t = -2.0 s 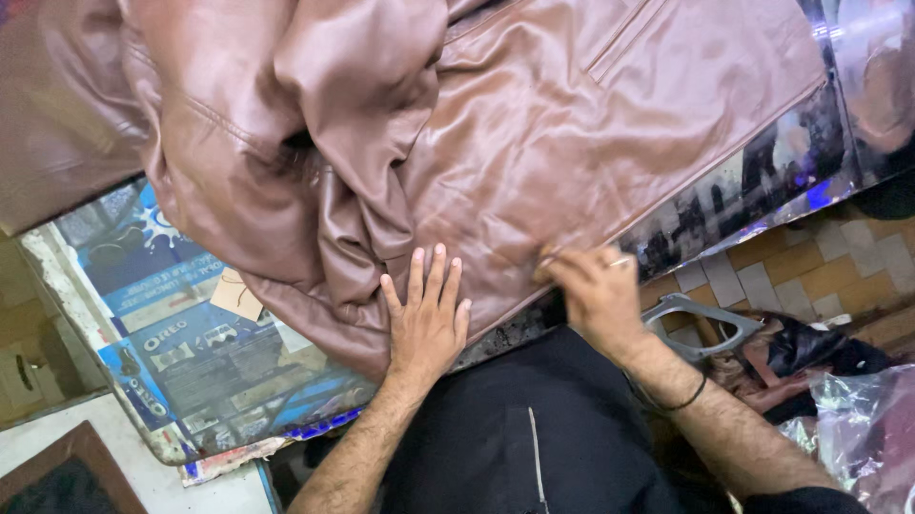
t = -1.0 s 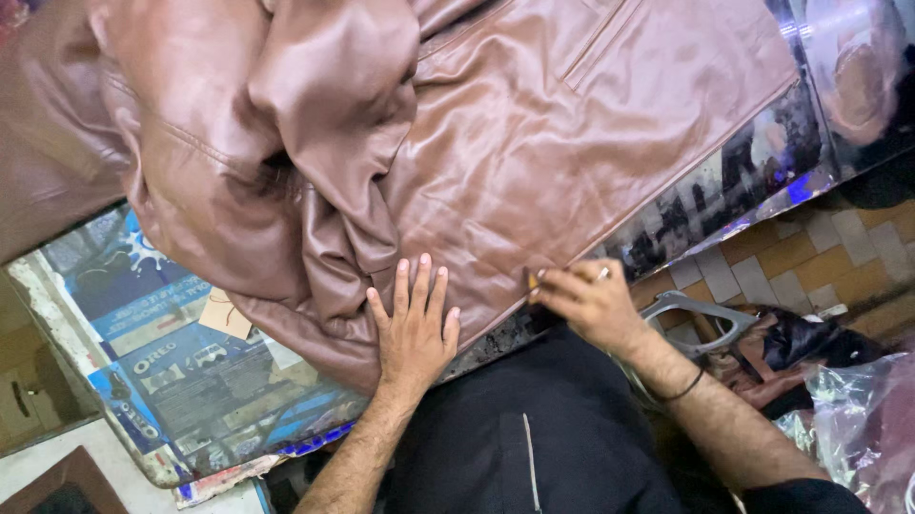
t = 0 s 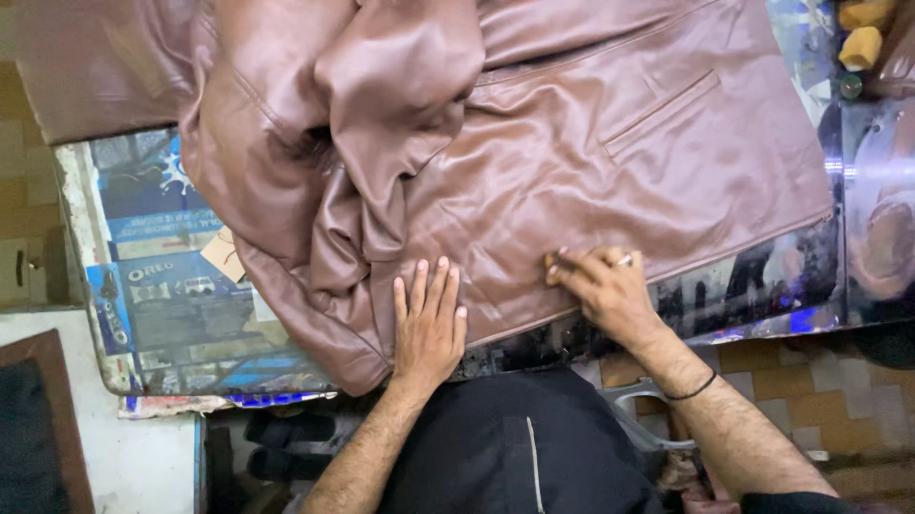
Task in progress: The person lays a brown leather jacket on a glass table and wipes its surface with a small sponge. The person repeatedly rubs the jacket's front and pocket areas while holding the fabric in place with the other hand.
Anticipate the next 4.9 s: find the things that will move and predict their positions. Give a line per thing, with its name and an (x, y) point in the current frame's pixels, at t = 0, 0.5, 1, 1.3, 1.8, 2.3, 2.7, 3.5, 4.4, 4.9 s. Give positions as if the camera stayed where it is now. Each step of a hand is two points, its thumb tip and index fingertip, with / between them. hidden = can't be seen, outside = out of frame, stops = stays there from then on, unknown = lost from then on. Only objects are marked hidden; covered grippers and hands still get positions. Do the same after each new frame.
brown leather jacket: (443, 150) (462, 151) (477, 133) (451, 155) (448, 157) (453, 154) (462, 144) (449, 137) (416, 147) (420, 143)
small brown-stained yellow sponge: (555, 266) (524, 242) (735, 212) (914, 217) outside outside (912, 207) (691, 278) (450, 246) (413, 228)
left hand: (461, 308)/(451, 266) (470, 308)/(457, 264) (469, 308)/(458, 267) (472, 311)/(460, 274) (467, 314)/(457, 278) (475, 312)/(464, 275) (466, 312)/(454, 272) (397, 250)/(391, 195) (356, 242)/(372, 185) (333, 270)/(372, 174)
right hand: (563, 289)/(544, 276) (559, 246)/(534, 239) (741, 242)/(748, 217) (912, 231)/outside outside outside outside (711, 296)/(713, 269) (458, 276)/(451, 260) (415, 255)/(399, 244)

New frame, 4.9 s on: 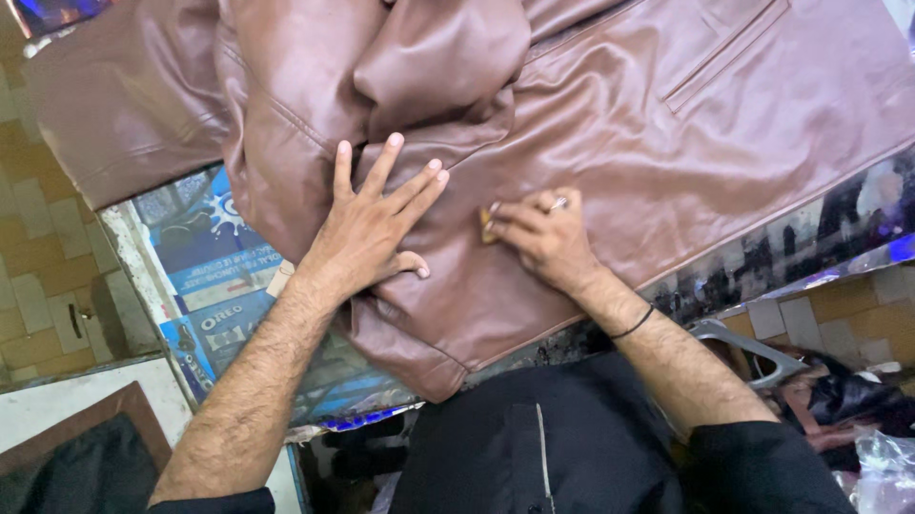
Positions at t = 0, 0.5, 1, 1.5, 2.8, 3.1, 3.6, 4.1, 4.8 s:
brown leather jacket: (486, 136) (482, 137) (488, 136) (490, 133) (503, 132) (501, 131) (502, 130) (508, 135) (522, 140)
small brown-stained yellow sponge: (490, 223) (452, 285) (508, 192) (538, 192) (521, 152) (491, 187) (503, 171) (478, 177) (532, 166)
left hand: (422, 279)/(444, 177) (422, 279)/(440, 176) (449, 169)/(437, 155) (471, 148)/(432, 138) (469, 146)/(456, 137) (466, 148)/(455, 134) (461, 206)/(465, 149) (448, 234)/(455, 142) (454, 259)/(459, 166)
right hand: (496, 250)/(480, 241) (486, 281)/(461, 276) (509, 214)/(498, 208) (550, 214)/(548, 183) (506, 180)/(509, 170) (499, 209)/(488, 196) (513, 183)/(504, 172) (498, 196)/(486, 179) (549, 182)/(537, 170)

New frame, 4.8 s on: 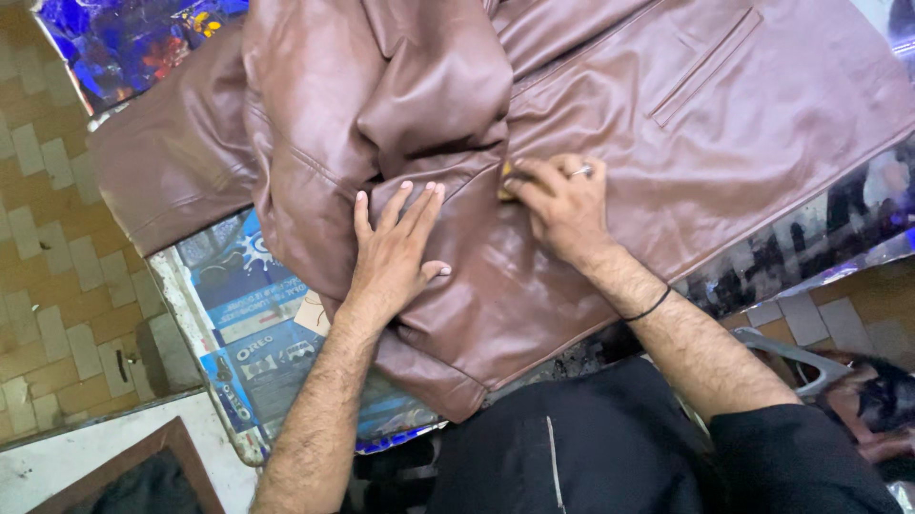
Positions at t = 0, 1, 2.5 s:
brown leather jacket: (493, 157) (492, 134) outside
small brown-stained yellow sponge: (509, 180) outside outside
left hand: (445, 274)/(438, 186) (480, 268)/(465, 245) outside
right hand: (528, 193)/(513, 183) outside outside

